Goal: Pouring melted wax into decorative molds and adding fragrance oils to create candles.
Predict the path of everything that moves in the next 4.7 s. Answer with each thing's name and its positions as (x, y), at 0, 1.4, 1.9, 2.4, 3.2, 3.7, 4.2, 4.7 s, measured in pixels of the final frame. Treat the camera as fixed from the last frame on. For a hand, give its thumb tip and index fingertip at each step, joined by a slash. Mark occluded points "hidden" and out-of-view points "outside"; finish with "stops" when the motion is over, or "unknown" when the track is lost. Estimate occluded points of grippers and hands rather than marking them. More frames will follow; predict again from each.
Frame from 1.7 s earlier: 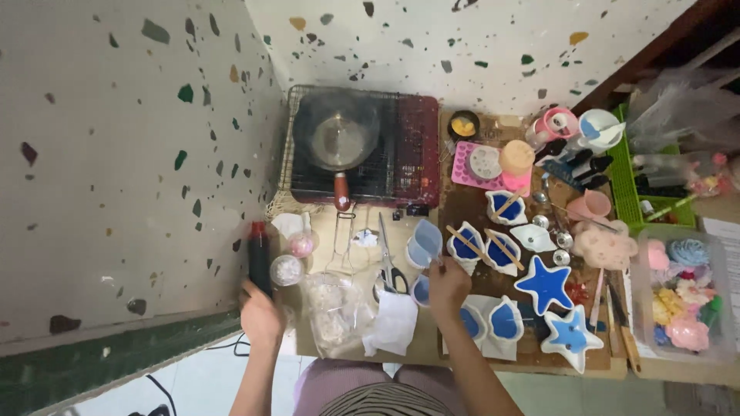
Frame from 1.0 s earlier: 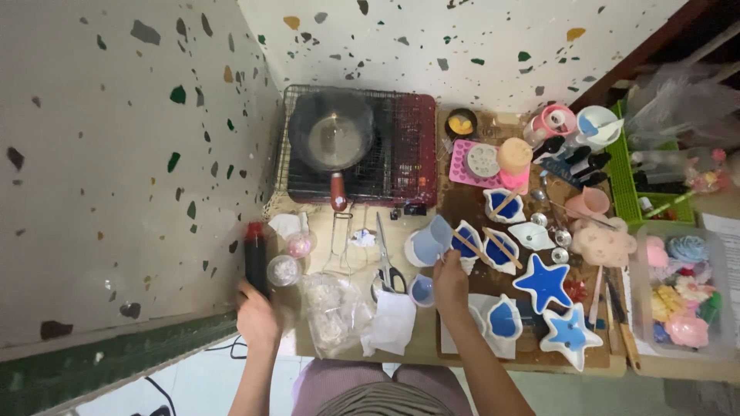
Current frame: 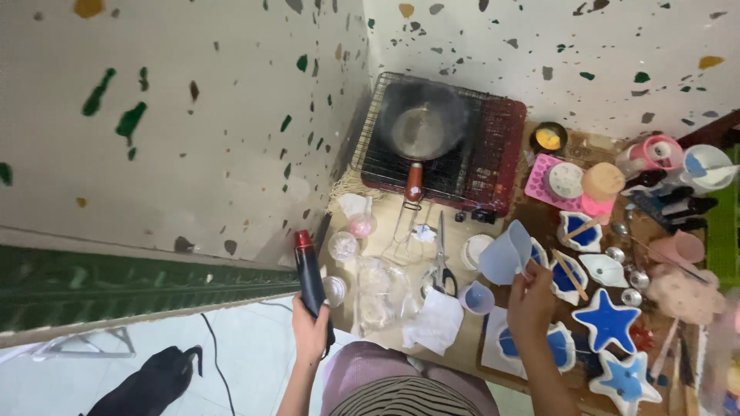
black and red heat gun: (311, 283) (328, 274) (331, 267) (343, 257) stops
translucent plastic pouring pitcher: (505, 254) (555, 393) (557, 383) (563, 385) (554, 389) (554, 394) (553, 396) (547, 403)
left hand: (325, 306)/(306, 292) (327, 322)/(304, 293) (331, 310)/(307, 287) (385, 354)/(388, 334) (491, 241)/(472, 242) (485, 237)/(476, 227) (495, 246)/(490, 239) (485, 366)/(486, 361)
right hand: (518, 275)/(532, 267) (561, 389)/(557, 378) (563, 370)/(554, 359) (573, 365)/(570, 360) (565, 371)/(564, 366) (566, 380)/(567, 373) (567, 382)/(567, 376) (565, 398)/(565, 389)

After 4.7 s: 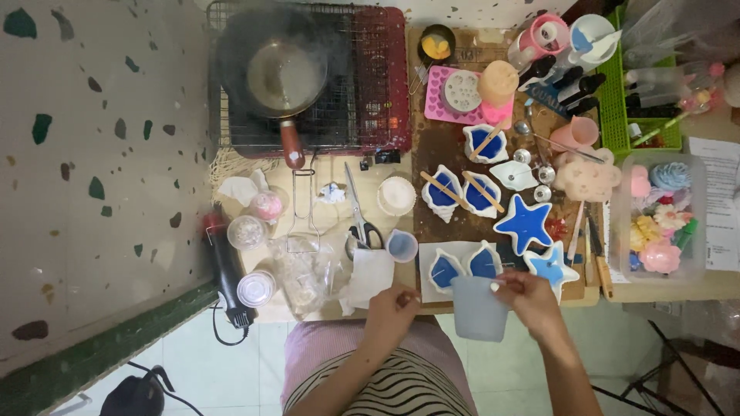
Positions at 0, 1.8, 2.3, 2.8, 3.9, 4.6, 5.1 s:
translucent plastic pouring pitcher: (479, 307) (396, 191) (391, 176) stops
long metal spoon: (564, 146) (564, 146) (553, 128) (566, 156) (264, 53) (257, 29) (282, 10)
left hand: (414, 301)/(415, 295) (316, 287)/(323, 275) unknown
right hand: (495, 291)/(495, 282) (411, 201)/(419, 187) (564, 150)/(569, 144) (558, 159)/(567, 153) (294, 52)/(288, 44) (296, 40)/(282, 31) (334, 25)/(322, 13)

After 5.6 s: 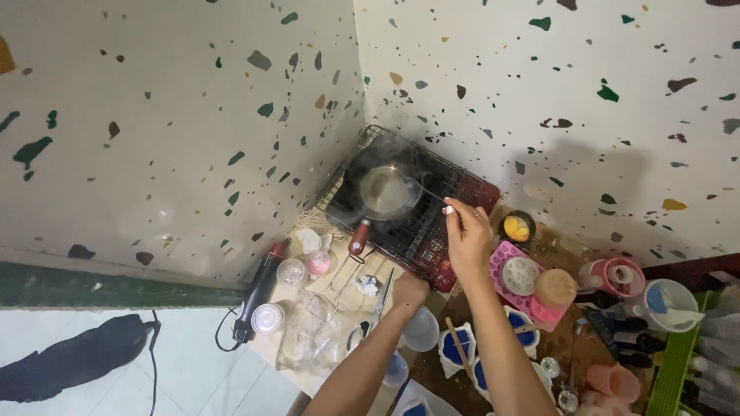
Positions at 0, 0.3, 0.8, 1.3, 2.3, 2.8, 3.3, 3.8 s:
long metal spoon: (430, 193) (427, 205) (448, 201) (443, 203) (450, 199) (446, 198) (437, 200) (392, 201)
left hand: (421, 284)/(417, 286) (447, 293)/(434, 294) (397, 275)/(401, 277) (432, 292)/(421, 289) (430, 285)/(430, 285) (431, 283)/(431, 286) (431, 283)/(430, 286) (441, 286)/(433, 283)
right hand: (451, 210)/(449, 200) (445, 215)/(444, 207) (484, 216)/(478, 208) (483, 222)/(474, 214) (486, 218)/(477, 209) (483, 215)/(473, 205) (474, 213)/(465, 205) (411, 205)/(409, 199)

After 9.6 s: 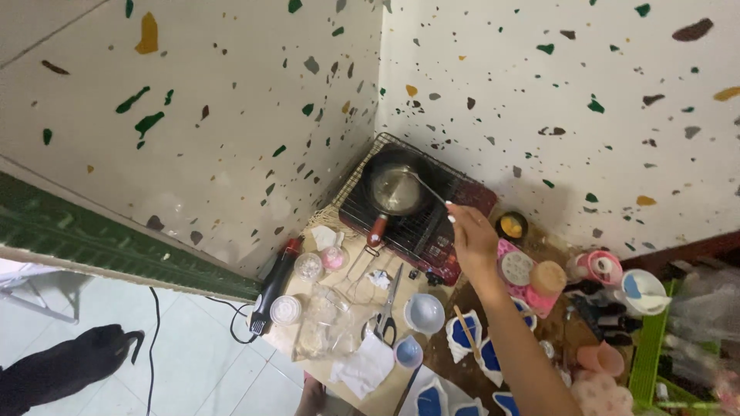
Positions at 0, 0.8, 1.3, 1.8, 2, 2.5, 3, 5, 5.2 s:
long metal spoon: (428, 188) (485, 314) (435, 336) (428, 336) (431, 332) (433, 338) (425, 328) stops
right hand: (455, 221)/(448, 206) (538, 337)/(527, 336) (445, 343)/(447, 335) (436, 341)/(438, 334) (436, 339)/(438, 332) (451, 357)/(459, 344) outside outside outside

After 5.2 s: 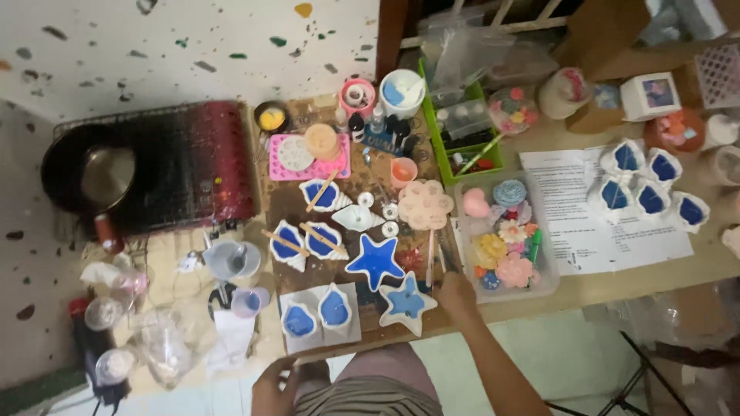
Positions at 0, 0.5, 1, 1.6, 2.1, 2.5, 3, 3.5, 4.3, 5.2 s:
long metal spoon: (239, 257) (239, 257) (239, 257) (239, 257) (239, 257) (239, 257) (239, 257) (239, 257) (229, 270) (232, 264)
thin wooden skewer: hidden (437, 266) (365, 319) (330, 312) (328, 313) (330, 315) (336, 325) (336, 325) hidden hidden
left hand: (296, 368)/(293, 358) (318, 343)/(316, 330) (313, 329)/(318, 315) (292, 337)/(294, 324) (288, 339)/(289, 327) (278, 348)/(280, 336) (223, 395)/(221, 378) outside outside/(140, 401) (174, 382)/(171, 358)
right hand: (438, 283)/(447, 282) (430, 292)/(445, 296) (378, 354)/(387, 349) (346, 346)/(355, 343) (344, 344)/(351, 339) (351, 344)/(357, 336) (368, 334)/(367, 327) (384, 285)/(384, 282) (246, 261)/(247, 253) (246, 272)/(244, 264)

